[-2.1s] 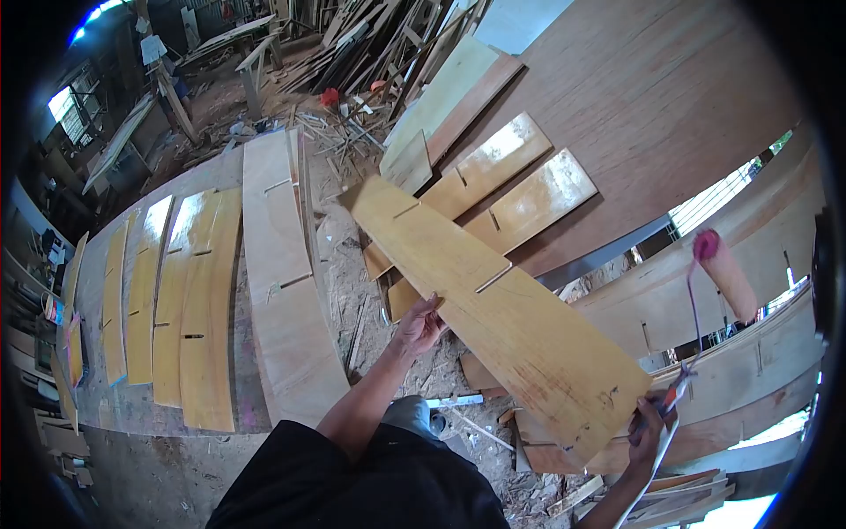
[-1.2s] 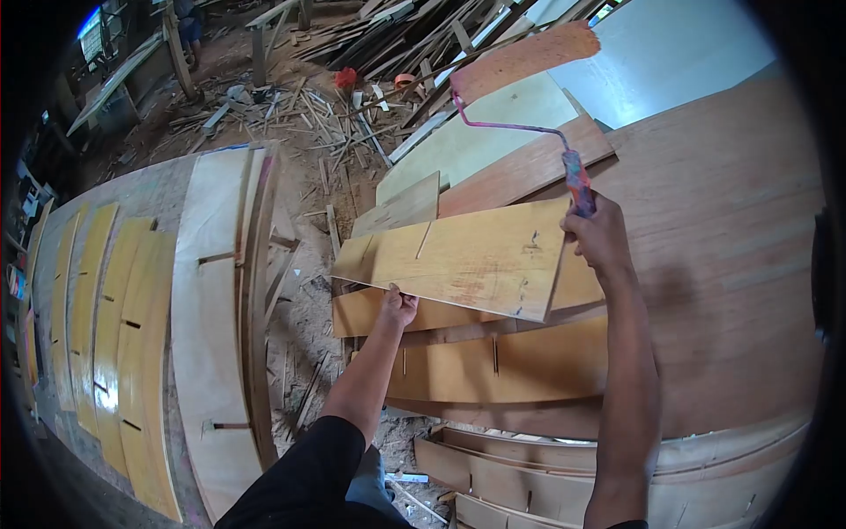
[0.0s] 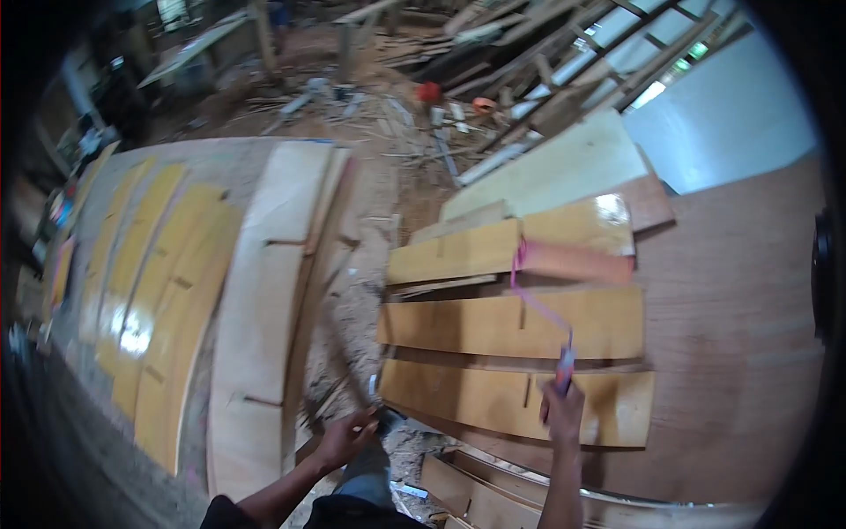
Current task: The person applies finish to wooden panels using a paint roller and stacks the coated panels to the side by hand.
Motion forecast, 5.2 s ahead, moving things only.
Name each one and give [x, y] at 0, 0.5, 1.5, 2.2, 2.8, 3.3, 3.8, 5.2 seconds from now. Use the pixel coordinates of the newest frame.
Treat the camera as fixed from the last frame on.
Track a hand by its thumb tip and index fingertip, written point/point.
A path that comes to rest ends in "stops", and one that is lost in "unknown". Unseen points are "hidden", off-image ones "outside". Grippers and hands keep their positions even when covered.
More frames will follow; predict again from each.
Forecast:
paint roller with pink frame: [555, 291] [377, 516] [249, 505] [253, 465] [256, 458] [269, 463] [272, 464] [212, 354]
left hand: [373, 428]/[371, 411] [247, 484]/[214, 463] [246, 513]/[233, 486] [226, 397]/[224, 392] [219, 381]/[217, 375] [248, 377]/[256, 365] [223, 399]/[222, 395] [207, 439]/[202, 425]
right hand: [542, 381]/[551, 389] outside outside [230, 508]/[236, 507] [228, 504]/[235, 505] [232, 504]/[237, 504] [232, 503]/[238, 503] [209, 414]/[221, 414]

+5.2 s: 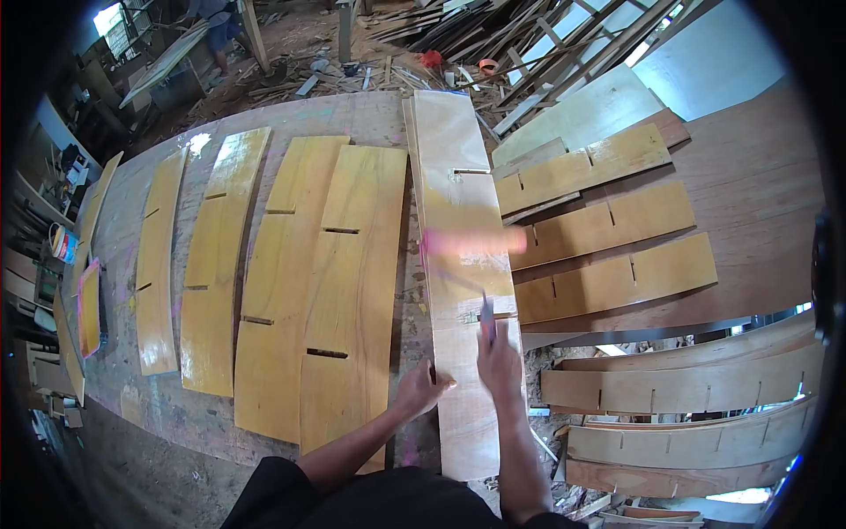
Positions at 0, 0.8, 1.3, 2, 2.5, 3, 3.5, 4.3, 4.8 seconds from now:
paint roller with pink frame: [473, 264] [471, 236] [469, 202] [453, 111] [448, 89] [444, 112] [455, 152] [460, 183] [483, 270]
left hand: [455, 383]/[433, 376] [456, 380]/[439, 376] [436, 295]/[421, 289] [434, 296]/[424, 292] [436, 295]/[424, 291] [436, 295]/[425, 292] [435, 295]/[425, 290] [432, 292]/[425, 291] [402, 334]/[400, 337]
right hand: [482, 335]/[497, 327] [486, 308]/[501, 293] [486, 262]/[501, 248] [462, 146]/[470, 147] [459, 111]/[465, 114] [456, 148]/[461, 139] [472, 206]/[479, 181] [473, 249]/[484, 220] [495, 353]/[511, 321]

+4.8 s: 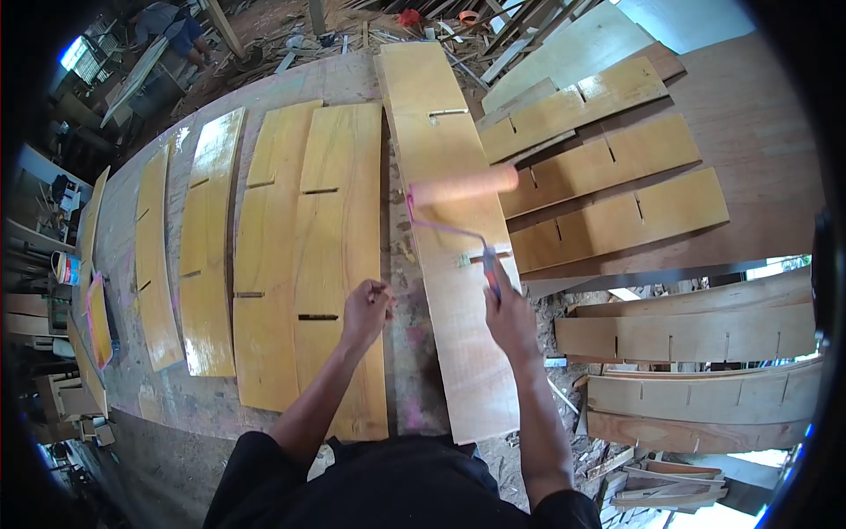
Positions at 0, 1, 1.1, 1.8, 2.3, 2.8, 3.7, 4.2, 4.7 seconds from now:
paint roller with pink frame: [465, 209] [510, 442] [513, 435] [493, 466] [468, 395] [438, 226] [481, 318] [430, 123] [393, 44]
left hand: [388, 287]/[388, 291] [428, 283]/[422, 285] [427, 281]/[421, 284] [428, 283]/[421, 288] [419, 279]/[412, 283] [356, 278]/[357, 284] [398, 292]/[397, 291] [431, 290]/[418, 287] [436, 291]/[418, 281]
right hand: [489, 298]/[502, 262] [520, 510]/[534, 487] [519, 503]/[535, 481] outside/[521, 523] [485, 481]/[498, 458] [464, 300]/[475, 274] [500, 408]/[515, 381] [455, 179]/[464, 157] [410, 62]/[418, 63]

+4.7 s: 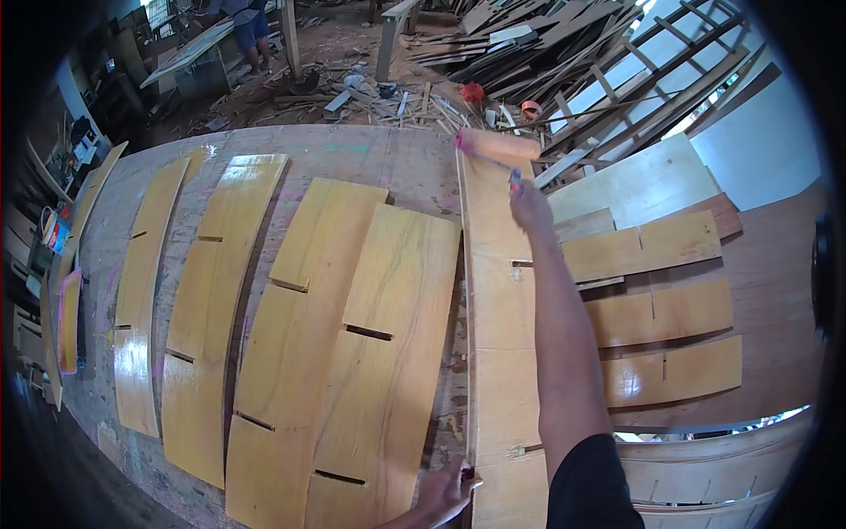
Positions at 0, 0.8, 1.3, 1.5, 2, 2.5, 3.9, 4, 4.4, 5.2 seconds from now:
paint roller with pink frame: [500, 155] [546, 446] outside outside outside outside [538, 500] [568, 499] [591, 508] outside
pale plywood panel with two slots: [502, 350] [502, 350] [502, 350] [502, 350] [502, 350] [502, 350] [502, 350] [502, 350] [503, 359] [512, 394]
left hand: [483, 481]/[465, 468] [468, 476]/[466, 473] [476, 472]/[468, 465] [475, 471]/[468, 467] [477, 472]/[470, 468] [485, 479]/[474, 479] [458, 526]/[458, 519] outside outside outside
right hand: [514, 189]/[519, 190] [535, 520]/[554, 499] outside outside outside outside outside outside outside outside

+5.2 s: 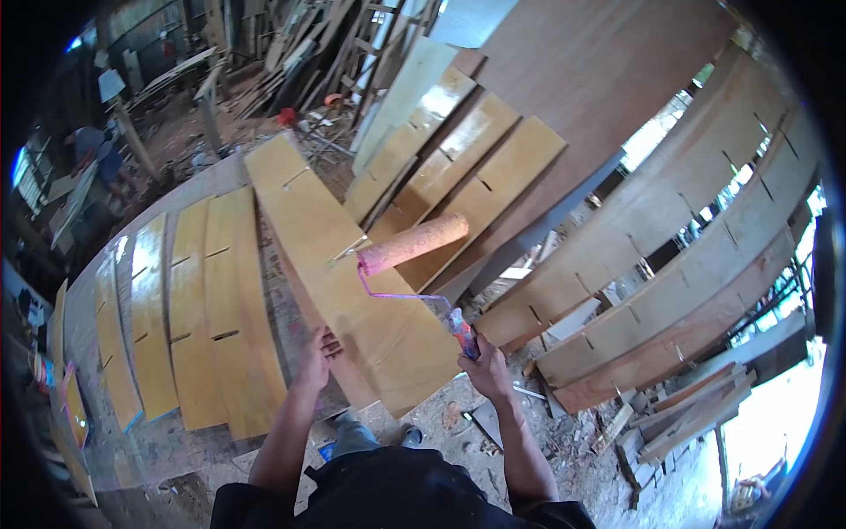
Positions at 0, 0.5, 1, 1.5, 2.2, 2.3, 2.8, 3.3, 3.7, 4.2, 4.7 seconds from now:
paint roller with pink frame: [418, 271] [513, 272] [574, 295] [599, 239] [543, 76] [523, 62] [484, 28] [445, 15] [380, 21] [361, 32] [430, 45]
pale plywood panel with two slots: [337, 258] [384, 283] [417, 260] [471, 234] [476, 187] [469, 177] [459, 149] [436, 125] [400, 99] [400, 118] [412, 124]
left hand: [319, 326]/[329, 330] [314, 273]/[330, 274] [364, 256]/[380, 254] [436, 227]/[446, 228] [410, 191]/[420, 189] [405, 188]/[413, 184] [397, 168]/[404, 163] [379, 148]/[385, 144] [362, 137]/[367, 133] [366, 140]/[371, 133] [391, 141]/[395, 136]
right hand: [461, 357]/[473, 351] [556, 371]/[567, 364] [605, 394]/[614, 385] [641, 302]/[645, 295] [593, 126]/[592, 123] [574, 105]/[572, 101] [537, 63]/[537, 61] [492, 41]/[493, 41] [417, 26]/[418, 25] [392, 28]/[392, 26] [435, 56]/[438, 54]

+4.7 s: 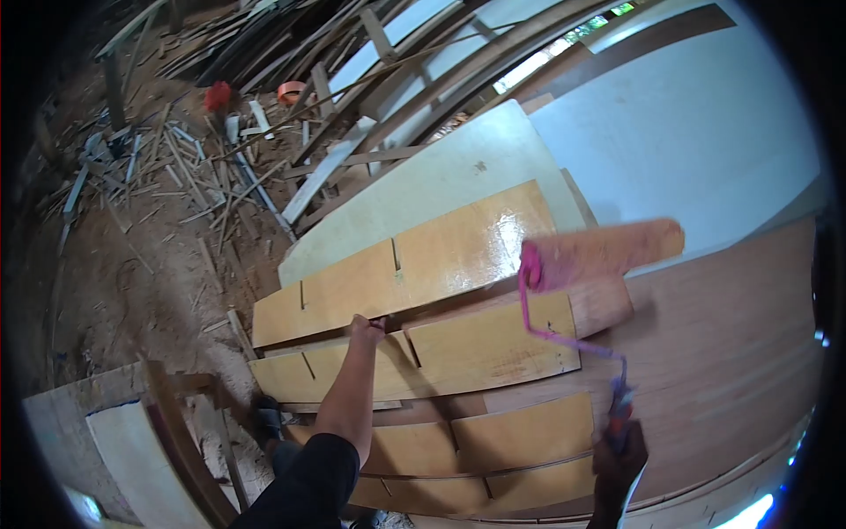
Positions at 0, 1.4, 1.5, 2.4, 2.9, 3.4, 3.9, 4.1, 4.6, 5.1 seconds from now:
paint roller with pink frame: [595, 291] outside outside outside outside outside outside outside outside outside
pale plywood panel with two slots: [403, 267] [368, 294] stops
left hand: [356, 312]/[366, 307] outside outside outside outside outside outside unknown
right hand: [599, 437]/[609, 442] outside outside outside outside unknown

